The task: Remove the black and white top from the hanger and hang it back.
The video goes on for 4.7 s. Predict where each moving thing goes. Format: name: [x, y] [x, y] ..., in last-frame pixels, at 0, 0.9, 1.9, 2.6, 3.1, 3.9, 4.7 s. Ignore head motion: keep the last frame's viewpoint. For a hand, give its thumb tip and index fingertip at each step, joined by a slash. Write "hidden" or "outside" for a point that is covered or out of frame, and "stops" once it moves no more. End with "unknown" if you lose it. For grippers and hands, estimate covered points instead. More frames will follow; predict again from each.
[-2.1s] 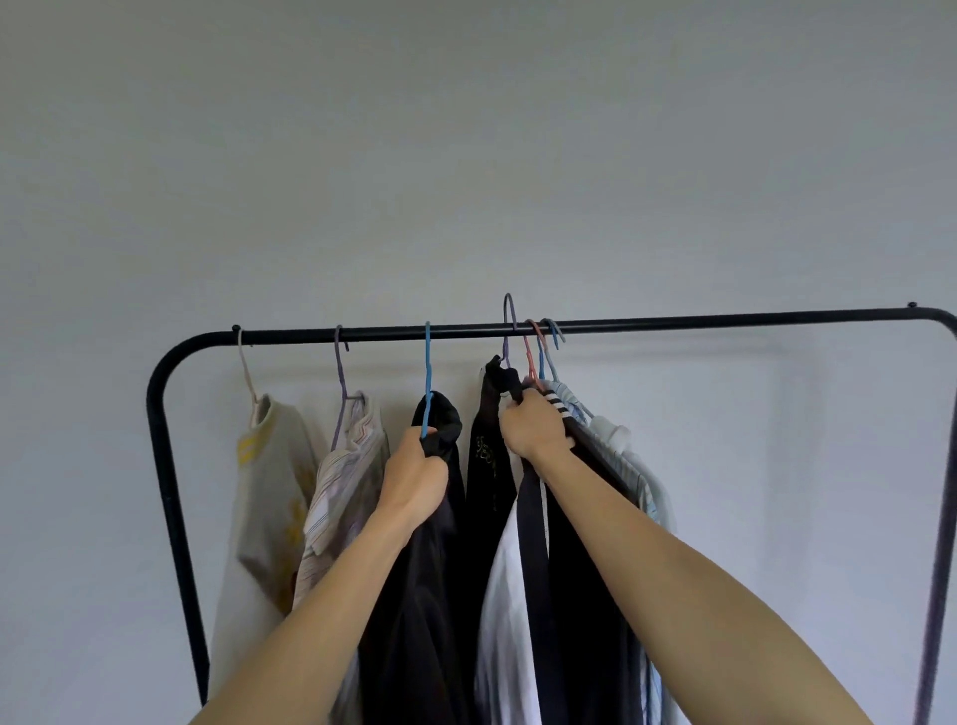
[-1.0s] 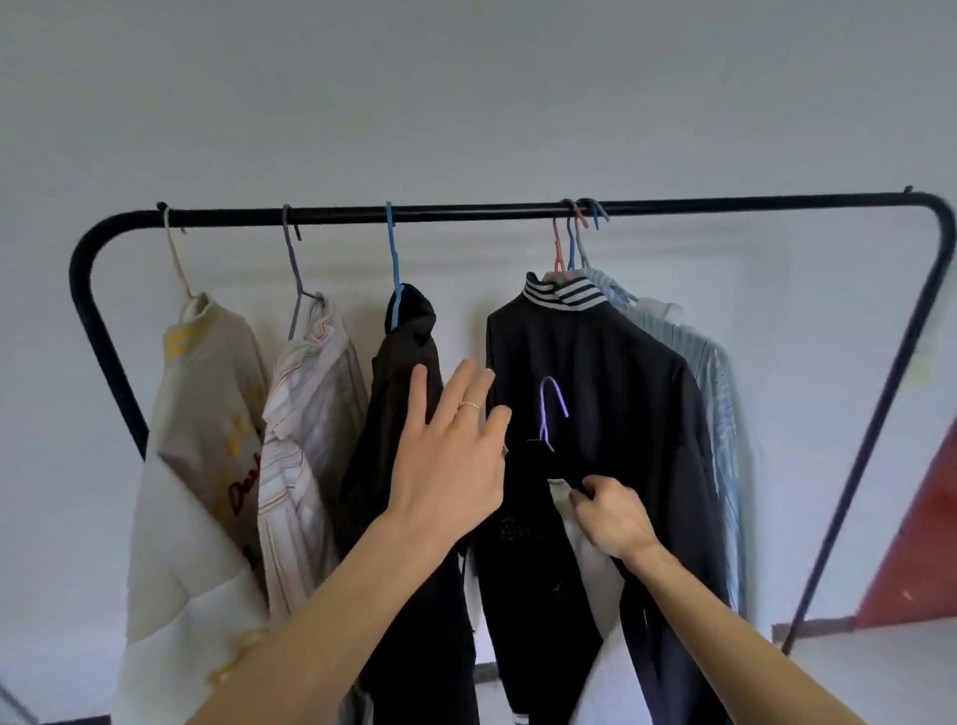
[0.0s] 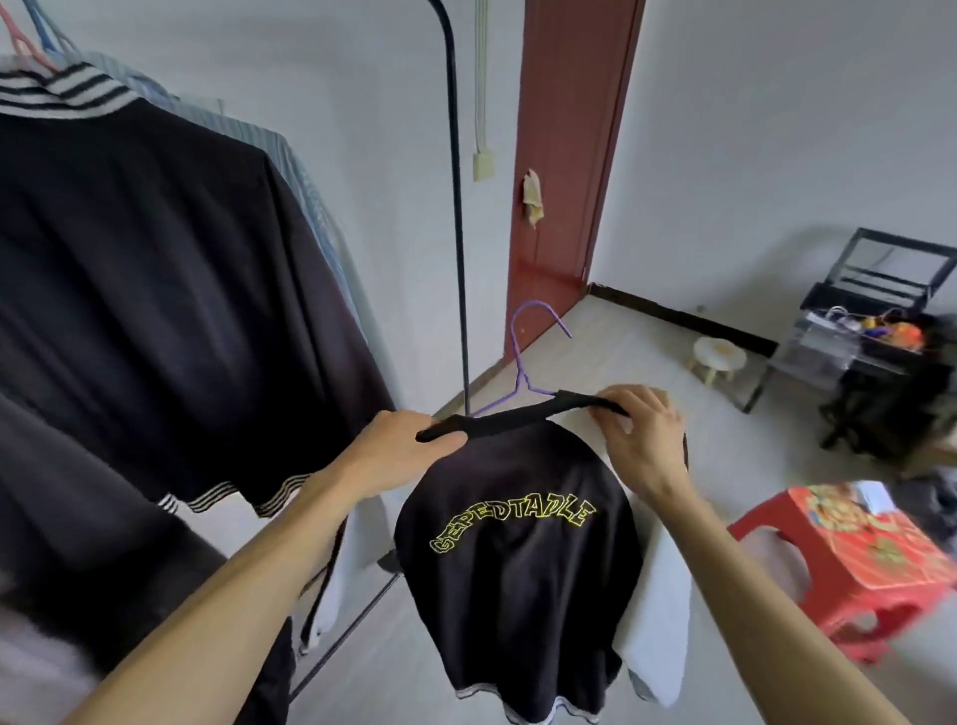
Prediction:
black coat on blue hanger: [105, 553] [105, 553] [105, 553] [105, 553] [7, 533] outside outside
black and white jacket on purple hanger: [531, 561] [632, 567] [550, 558] [408, 488] [181, 398] [17, 370] [147, 334]
left hand: [463, 432]/[433, 461] [544, 447]/[542, 416] [484, 455]/[487, 450] [50, 332]/outside outside outside outside
right hand: [595, 410]/[592, 404] [663, 471]/[640, 459] [597, 448]/[641, 484] [404, 379]/[442, 418] outside/[6, 187] outside [7, 154]/[25, 155]

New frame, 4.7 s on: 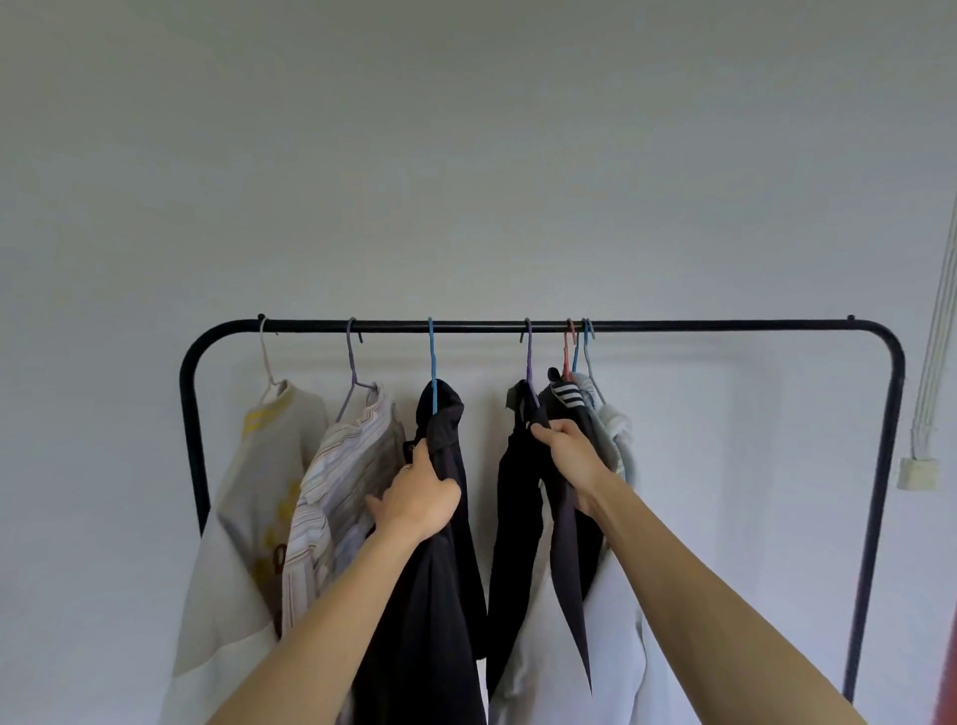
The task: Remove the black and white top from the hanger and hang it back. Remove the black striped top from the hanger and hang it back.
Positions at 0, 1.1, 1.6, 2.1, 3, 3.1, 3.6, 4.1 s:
black coat on blue hanger: [426, 590] [419, 590] [433, 496] stops
black and white jacket on purple hanger: [541, 568] [543, 564] [580, 520] [572, 517] [572, 495] [572, 490] [580, 506] [578, 571]
black striped-collar jacket on pink hanger: [586, 523] [586, 523] [625, 506] [613, 517] [632, 487] [633, 492] [660, 569] [662, 634]
left hand: [445, 485]/[428, 433] [450, 471]/[428, 407] [565, 449]/[542, 420] [545, 441]/[542, 425] [536, 440]/[539, 412] [532, 436]/[535, 409] [552, 445]/[547, 404] [540, 485]/[512, 427]
right hand: [530, 435]/[537, 436] [522, 444]/[544, 419] [630, 454]/[614, 429] [602, 445]/[594, 439] [616, 381]/[612, 386] [607, 387]/[605, 395] [647, 476]/[653, 486] [658, 525]/[664, 538]

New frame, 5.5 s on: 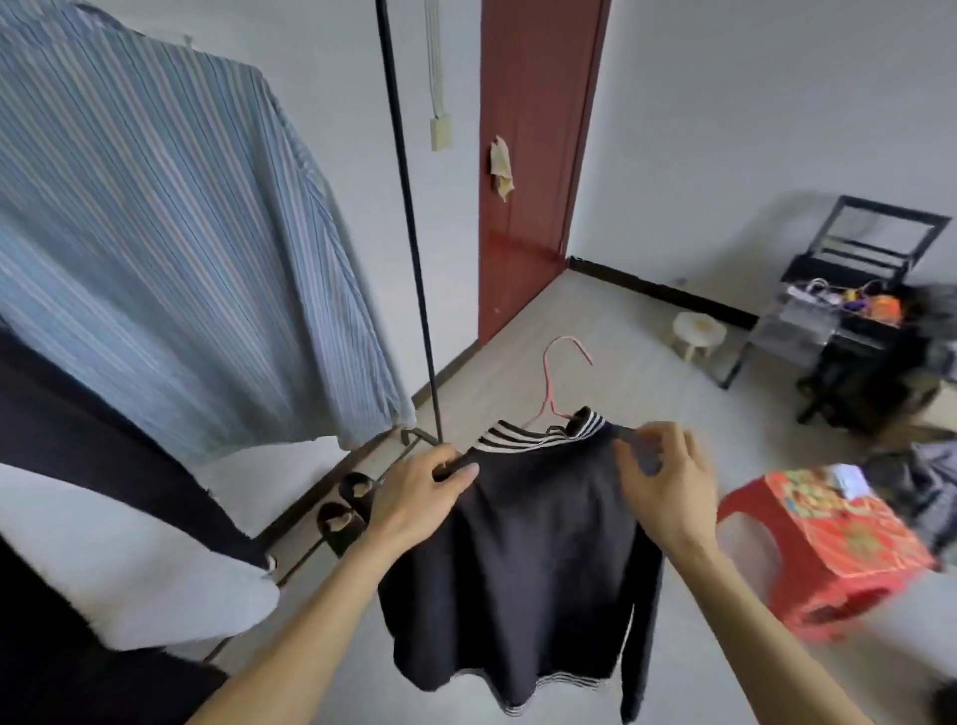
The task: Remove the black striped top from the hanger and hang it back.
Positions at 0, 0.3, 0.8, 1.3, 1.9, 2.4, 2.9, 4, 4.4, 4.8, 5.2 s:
black and white jacket on purple hanger: [112, 516] [112, 516] [112, 516] [112, 516] [112, 516] outside outside outside outside outside outside
black striped-collar jacket on pink hanger: [523, 561] [601, 565] [630, 576] [651, 560] [499, 527] [191, 417] outside [86, 297] [117, 309] [117, 290] [115, 293]
left hand: [475, 464]/[460, 478] [578, 514]/[569, 525] [570, 488]/[559, 452] [560, 436]/[544, 438] [306, 421]/[275, 364] outside outside outside outside outside outside
right hand: [616, 446]/[630, 443] [582, 479]/[592, 509] [658, 489]/[643, 489] [694, 480]/[654, 462] [481, 430]/[438, 418] outside/[10, 162] outside outside [12, 156]/outside [50, 150]/outside outside

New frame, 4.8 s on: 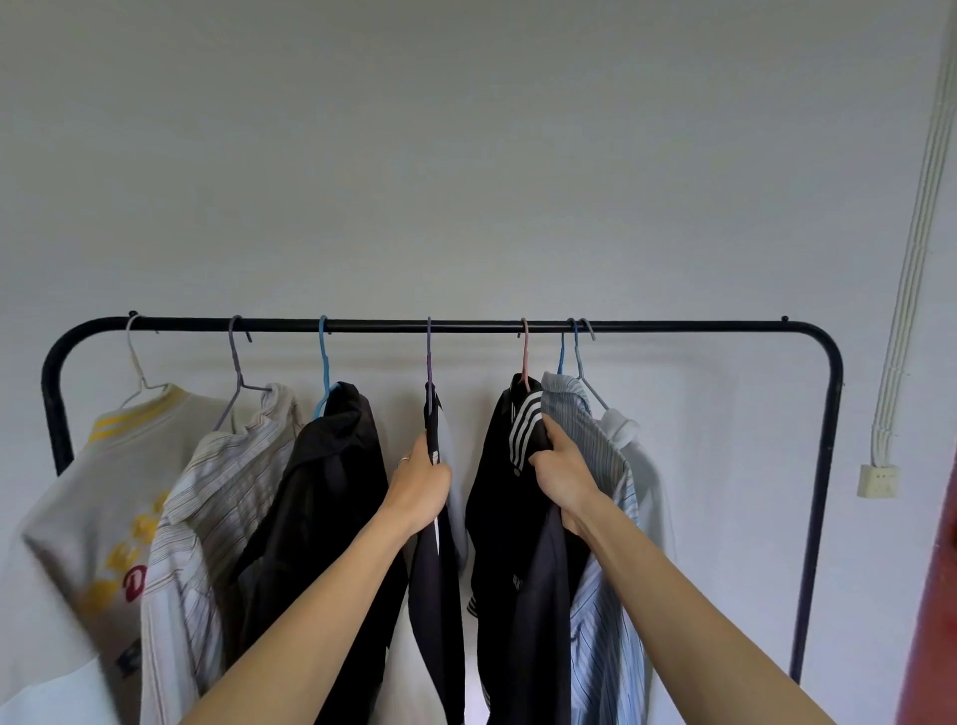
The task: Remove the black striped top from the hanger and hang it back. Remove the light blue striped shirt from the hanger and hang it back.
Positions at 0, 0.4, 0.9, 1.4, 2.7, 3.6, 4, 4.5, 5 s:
black and white jacket on purple hanger: [434, 576] [434, 570] [447, 490] stops
black striped-collar jacket on pink hanger: [523, 561] [532, 559] [556, 546] [602, 507] [661, 542] outside stops
light blue striped shirt on blue hanger: [601, 561] [601, 561] [585, 535] [610, 519] [660, 597] outside outside hidden hidden
left hand: [437, 472]/[441, 427] [448, 466]/[425, 424] [551, 451]/[524, 415] [537, 452]/[532, 404] [540, 466]/[547, 392] outside/[683, 664] outside outside outside
right hand: [544, 474]/[517, 422] [523, 467]/[523, 430] [595, 470]/[593, 452] [575, 428]/[581, 433] [650, 506]/[638, 506] outside outside outside unknown

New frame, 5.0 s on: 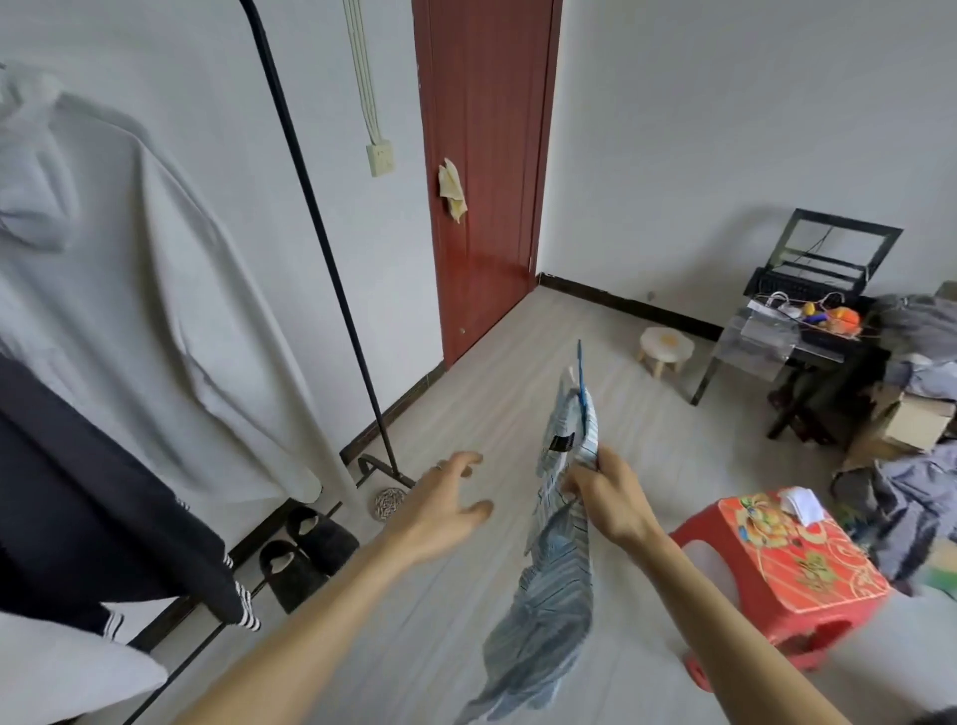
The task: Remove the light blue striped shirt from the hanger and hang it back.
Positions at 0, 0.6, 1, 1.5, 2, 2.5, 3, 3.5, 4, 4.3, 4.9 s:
black striped-collar jacket on pink hanger: [97, 508] [97, 508] [97, 508] outside outside outside outside outside outside outside outside
light blue striped shirt on blue hanger: [553, 561] [538, 538] [439, 526] [168, 366] outside [52, 271] [110, 259] [77, 271] [46, 281] [59, 279] [102, 287]
white hooded sweatshirt on grey hanger: [135, 306] [135, 306] [135, 306] [135, 306] [135, 306] [135, 306] [135, 306] [135, 306] [135, 306] [135, 306] [168, 269]
left hand: [496, 503]/[483, 452] [451, 426]/[450, 432] [297, 422]/[299, 396] outside outside outside outside outside outside outside [20, 115]/outside
right hand: [576, 478]/[572, 479] [558, 472]/[568, 475] [384, 428]/[376, 430] outside/[2, 165] outside outside outside outside outside outside [36, 97]/[63, 95]

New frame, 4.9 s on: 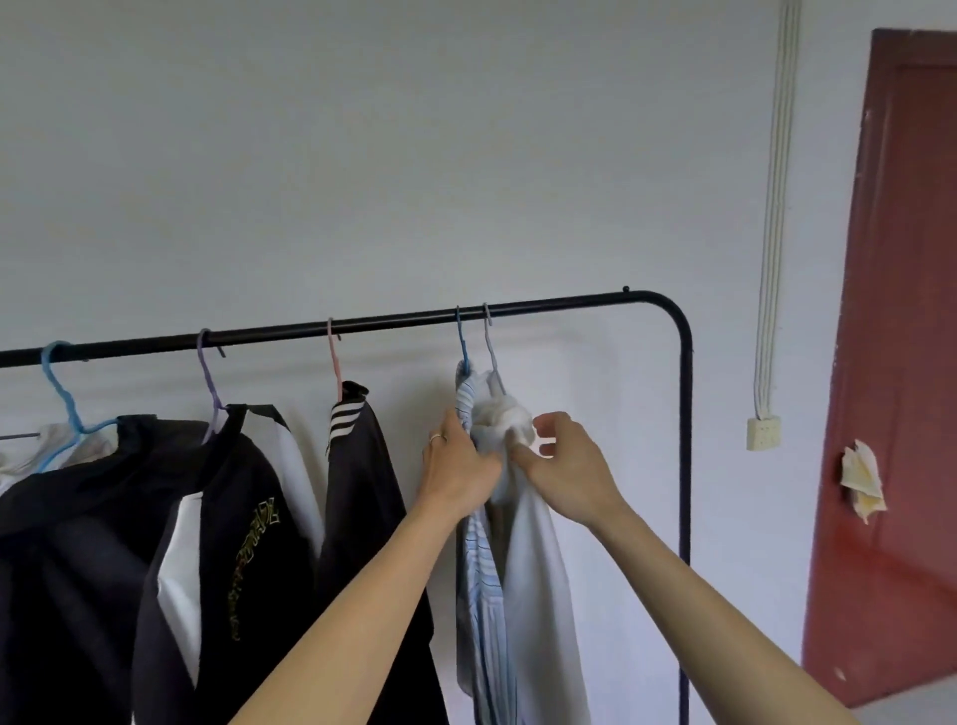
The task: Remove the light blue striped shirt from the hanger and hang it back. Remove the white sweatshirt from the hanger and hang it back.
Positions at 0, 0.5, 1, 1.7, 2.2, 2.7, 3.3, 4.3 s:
light blue striped shirt on blue hanger: [481, 561] [467, 563] [464, 552] [486, 595] [472, 635] stops
white hooded sweatshirt on grey hanger: [535, 561] [539, 534] [550, 517] [613, 624] outside outside hidden hidden
left hand: [498, 447]/[467, 412] [480, 454]/[468, 414] [466, 467]/[446, 407] [507, 491]/[449, 432] [555, 708]/[496, 609] outside outside outside
right hand: [513, 437]/[529, 428] [533, 417]/[539, 419] [543, 384]/[550, 385] [607, 509]/[612, 518] [700, 720]/outside outside unknown

